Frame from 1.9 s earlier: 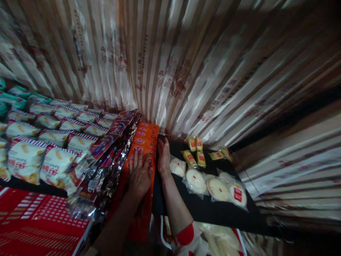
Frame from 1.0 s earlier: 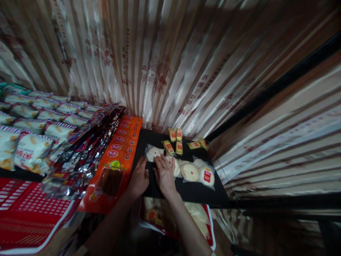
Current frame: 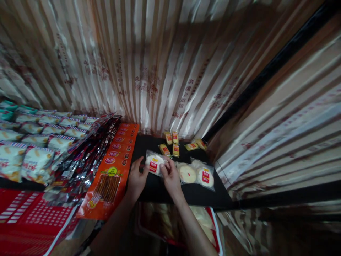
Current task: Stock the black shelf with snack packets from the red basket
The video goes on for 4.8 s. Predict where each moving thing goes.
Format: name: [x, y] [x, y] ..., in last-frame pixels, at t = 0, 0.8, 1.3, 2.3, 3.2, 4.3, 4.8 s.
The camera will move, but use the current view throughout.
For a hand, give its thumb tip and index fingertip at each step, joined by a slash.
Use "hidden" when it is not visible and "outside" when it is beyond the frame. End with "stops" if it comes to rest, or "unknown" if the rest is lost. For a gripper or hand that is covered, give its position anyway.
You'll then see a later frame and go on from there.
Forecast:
round rice cracker packet: [155, 164] [150, 145] [145, 133] stops
round rice cracker packet: [172, 165] [172, 165] [172, 165] [165, 167] [168, 159] [145, 141] [144, 140]
left hand: [147, 164]/[144, 157] [143, 155]/[142, 144] [141, 144]/[146, 136] [158, 166]/[159, 161] [158, 158]/[157, 154] [148, 150]/[146, 143] [148, 148]/[146, 143]
right hand: [162, 164]/[163, 158] [153, 149]/[158, 142] [148, 137]/[150, 133] [171, 161]/[167, 155] [174, 162]/[171, 160] [148, 140]/[151, 137] [148, 140]/[150, 137]

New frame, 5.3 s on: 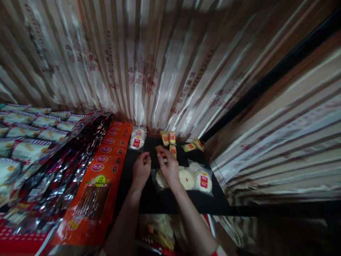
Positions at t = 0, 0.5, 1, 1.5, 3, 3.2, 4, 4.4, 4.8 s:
round rice cracker packet: [161, 179] [162, 184] [160, 182] [151, 167] [136, 147] stops
round rice cracker packet: [186, 178] [186, 178] [186, 178] [186, 178] [179, 176] [181, 177] [196, 180] [169, 177] [159, 177]
left hand: [148, 158]/[150, 153] [153, 180]/[158, 174] [154, 172]/[155, 168] [143, 166]/[145, 162] [142, 164]/[144, 157] [156, 173]/[158, 166] [170, 182]/[169, 173] [161, 179]/[165, 173] [154, 177]/[161, 176]
right hand: [159, 154]/[157, 149] [171, 196]/[161, 184] [165, 190]/[161, 180] [156, 166]/[157, 163] [179, 172]/[179, 165] [177, 185]/[182, 175] [205, 191]/[202, 182] [178, 183]/[180, 173] [161, 183]/[160, 171]

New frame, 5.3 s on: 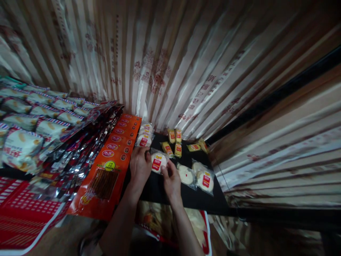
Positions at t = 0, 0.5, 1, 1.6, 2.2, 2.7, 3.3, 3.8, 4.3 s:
round rice cracker packet: [158, 163] [146, 147] [144, 145] [144, 145] [144, 145] [144, 145] [144, 145] [144, 145] hidden
round rice cracker packet: [185, 176] [185, 176] [185, 176] [180, 175] [174, 186] [172, 175] [149, 156] [145, 149] [145, 151]
left hand: [147, 153]/[150, 149] [145, 156]/[147, 150] [144, 158]/[145, 150] [162, 173]/[166, 165] [167, 190]/[175, 182] [167, 179]/[169, 172] [146, 158]/[142, 148] [145, 157]/[144, 151] [148, 157]/[146, 149]
right hand: [164, 166]/[166, 159] [151, 150]/[151, 147] [150, 149]/[152, 145] [175, 187]/[179, 175] [181, 196]/[177, 187] [175, 179]/[175, 170] [153, 159]/[153, 156] [150, 153]/[152, 149] [160, 141]/[165, 134]

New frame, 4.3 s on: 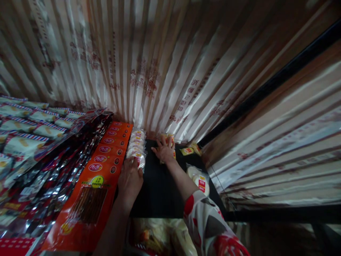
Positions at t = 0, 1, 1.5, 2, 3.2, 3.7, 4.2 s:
round rice cracker packet: [201, 185] [201, 183] [205, 189] [176, 174] [137, 160] [136, 159] [135, 162]
small yellow snack packet: [163, 153] [171, 160] stops
small yellow snack packet: [173, 153] [183, 167] stops
small yellow snack packet: [166, 139] [177, 149] stops
small yellow snack packet: [172, 141] [183, 150] stops
left hand: [139, 167]/[137, 158] [170, 193]/[178, 184] unknown
right hand: [152, 148]/[157, 139] [196, 182]/[207, 176] [203, 188]/[216, 185] [180, 175]/[181, 171] [140, 164]/[143, 161] [139, 162]/[143, 158] [183, 176]/[187, 169]

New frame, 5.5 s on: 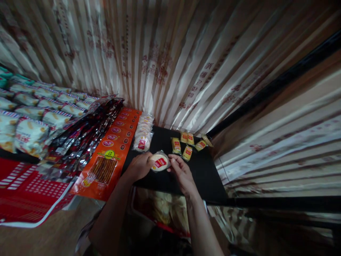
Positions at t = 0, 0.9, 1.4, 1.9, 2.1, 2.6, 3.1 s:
round rice cracker packet: [159, 162] [148, 155] [146, 156] [143, 148] [142, 149] [139, 150] [139, 150]
red basket of snacks: [166, 210] [166, 210] [166, 210] [166, 210] [166, 210] [166, 210] [171, 222]
left hand: [152, 161]/[154, 162] [142, 152]/[148, 147] [138, 145]/[139, 138] [139, 150]/[140, 149] [140, 152]/[140, 151] [154, 169]/[155, 171] unknown
right hand: [171, 160]/[168, 158] [161, 145]/[171, 133] [151, 152]/[150, 152] [148, 150]/[147, 149] [148, 150]/[148, 149] [173, 158]/[173, 157] [210, 234]/[204, 228]

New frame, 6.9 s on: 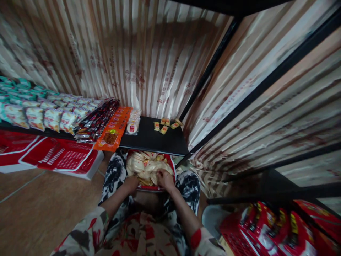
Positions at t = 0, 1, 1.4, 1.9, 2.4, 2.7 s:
round rice cracker packet: hidden [149, 166] [152, 168] [149, 156] [138, 137] [132, 132]
right hand: [159, 174]/[157, 171] [154, 157]/[152, 158] [160, 159]/[157, 159] [155, 154]/[154, 153] [142, 139]/[141, 140] [136, 133]/[136, 133]

